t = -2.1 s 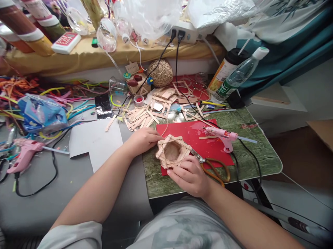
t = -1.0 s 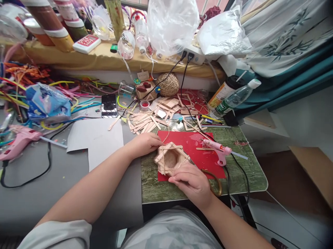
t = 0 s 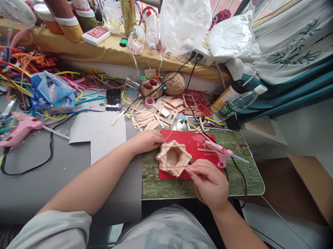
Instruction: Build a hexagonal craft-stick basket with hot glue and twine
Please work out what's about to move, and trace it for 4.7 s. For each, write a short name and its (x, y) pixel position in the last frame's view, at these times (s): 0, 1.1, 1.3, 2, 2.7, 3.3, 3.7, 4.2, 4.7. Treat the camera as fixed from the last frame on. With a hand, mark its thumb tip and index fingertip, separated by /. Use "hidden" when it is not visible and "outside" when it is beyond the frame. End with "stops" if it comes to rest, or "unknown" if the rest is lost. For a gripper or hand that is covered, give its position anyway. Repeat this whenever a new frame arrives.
hexagonal craft-stick basket: (173, 158) (174, 159) (178, 157) (179, 164) (184, 153) (188, 132) (184, 134) (179, 143) (178, 146)
left hand: (161, 143)/(167, 145) (162, 143)/(167, 144) (165, 143)/(168, 145) (166, 143)/(174, 140) (166, 141)/(170, 144) (168, 142)/(168, 145) (168, 146)/(165, 147) (166, 150)/(170, 149) (168, 151)/(172, 150)
right hand: (190, 171)/(191, 172) (172, 176)/(175, 143) (177, 174)/(185, 141) (180, 176)/(185, 153) (176, 167)/(195, 139) (179, 143)/(198, 119) (177, 145)/(190, 122) (173, 156)/(181, 130) (175, 162)/(177, 134)

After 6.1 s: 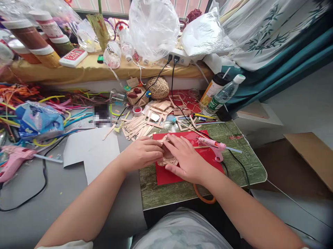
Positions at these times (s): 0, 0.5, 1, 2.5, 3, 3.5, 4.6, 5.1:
pink hot glue gun: (214, 147) (214, 147) (214, 147) (214, 147) (213, 146) hidden (181, 164) (179, 164)
right hand: (164, 168)/(163, 141) (166, 159)/(160, 142) (163, 163)/(159, 142) (207, 165)/(211, 168) (211, 153)/(213, 151) unknown

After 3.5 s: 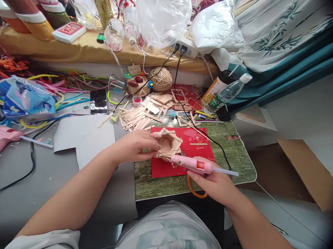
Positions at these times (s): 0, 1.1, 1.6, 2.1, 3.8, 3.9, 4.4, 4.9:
pink hot glue gun: hidden (178, 158) (178, 158) (178, 159) hidden (206, 142) stops

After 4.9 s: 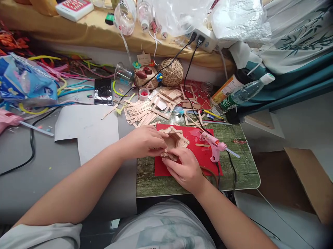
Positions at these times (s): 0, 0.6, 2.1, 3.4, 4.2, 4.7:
orange-handled scissors: (207, 174) (207, 174) (211, 176) (194, 172) (194, 175) (192, 173)
right hand: (169, 163)/(163, 161) (189, 180)/(184, 181) (211, 187)/(214, 176) (200, 182)/(199, 169) (201, 186)/(202, 178) (199, 185)/(198, 174)

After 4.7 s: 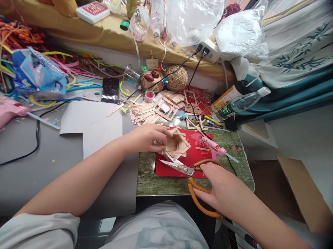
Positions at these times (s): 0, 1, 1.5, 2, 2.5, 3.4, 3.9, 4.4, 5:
orange-handled scissors: (193, 174) (191, 176) (191, 179) (192, 180) (190, 181) (192, 172) (192, 169) stops
right hand: (198, 185)/(198, 175) (197, 188)/(197, 179) (196, 191)/(197, 181) (197, 193)/(197, 181) (194, 194)/(196, 185) (197, 184)/(200, 176) (196, 179)/(201, 173) stops

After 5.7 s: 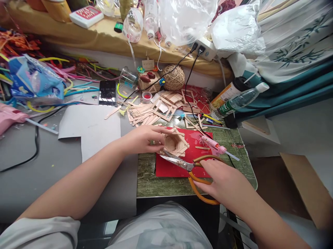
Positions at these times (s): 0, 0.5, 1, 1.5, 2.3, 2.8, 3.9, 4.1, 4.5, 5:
orange-handled scissors: (192, 169) (192, 168) (192, 168) (191, 168) (190, 168) (192, 166) (204, 164) (201, 165) (201, 164) (206, 161)
left hand: (162, 146)/(163, 148) (161, 146)/(163, 148) (161, 146)/(162, 148) (161, 146)/(162, 149) (161, 144)/(161, 146) (160, 143)/(161, 144) (165, 158)/(174, 129) (167, 156)/(173, 131) stops
right hand: (197, 178)/(202, 173) (198, 177)/(202, 174) (197, 176)/(204, 176) (197, 177)/(204, 177) (194, 175)/(198, 171) (194, 175)/(201, 174) (203, 173)/(207, 173) (201, 174)/(205, 172) (201, 174)/(204, 171) (207, 171)/(211, 167)

